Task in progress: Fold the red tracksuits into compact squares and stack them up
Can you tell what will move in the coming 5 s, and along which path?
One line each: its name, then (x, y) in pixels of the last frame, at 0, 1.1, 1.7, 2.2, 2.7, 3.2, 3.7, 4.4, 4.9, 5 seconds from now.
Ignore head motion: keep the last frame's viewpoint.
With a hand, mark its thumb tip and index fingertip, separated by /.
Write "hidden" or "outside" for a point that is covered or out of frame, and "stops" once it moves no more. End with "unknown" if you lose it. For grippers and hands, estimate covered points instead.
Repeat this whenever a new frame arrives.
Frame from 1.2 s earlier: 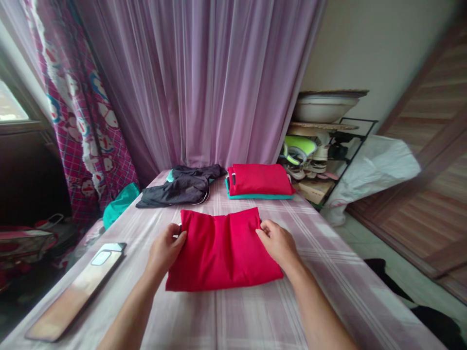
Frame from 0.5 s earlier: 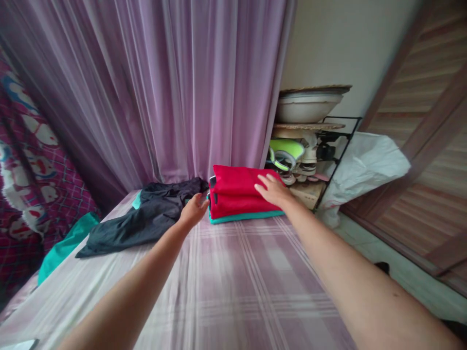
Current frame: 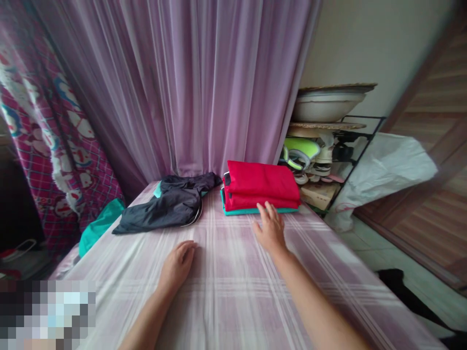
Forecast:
dark track jacket with teal panels: (169, 204) (168, 210) (176, 233) (184, 258) (184, 263) (187, 244) (200, 244) (217, 245) (239, 266) (238, 268)
left hand: (192, 249)/(196, 247) (172, 229)/(174, 230) (185, 286)/(189, 290) (169, 308)/(178, 297) (139, 320)/(138, 297) (126, 326)/(137, 304) (127, 327)/(134, 303) (143, 320)/(147, 291) (160, 281)/(174, 265) (153, 283)/(162, 277)
right hand: (255, 220)/(256, 205) (242, 264)/(234, 260) (243, 263)/(233, 260) (242, 272)/(237, 271) (221, 324)/(228, 282) (225, 287)/(225, 279) unknown

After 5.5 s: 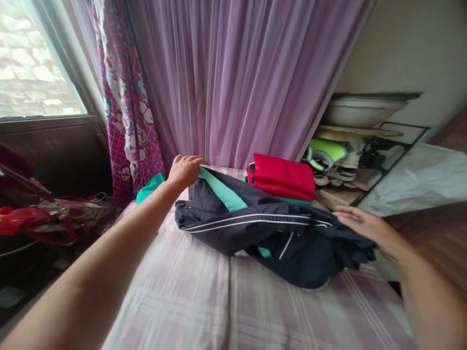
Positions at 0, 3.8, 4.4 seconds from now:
dark track jacket with teal panels: (266, 226) (258, 245) (247, 256)
left hand: (198, 171)/(202, 164) (187, 246)/(186, 242) (197, 210)/(193, 205)
right hand: (343, 217)/(343, 211) (328, 248)/(324, 238) (278, 205)/(291, 199)

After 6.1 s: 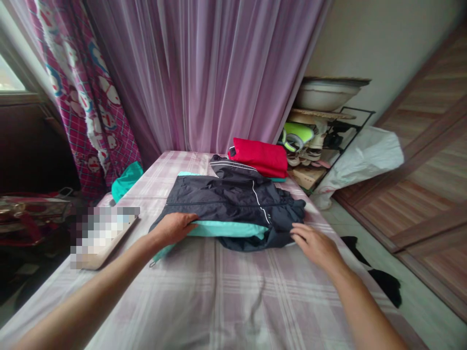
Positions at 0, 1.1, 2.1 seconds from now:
dark track jacket with teal panels: (230, 207) (233, 191) (229, 213)
left hand: (195, 222)/(198, 220) (181, 219)/(184, 207) (171, 253)/(176, 239)

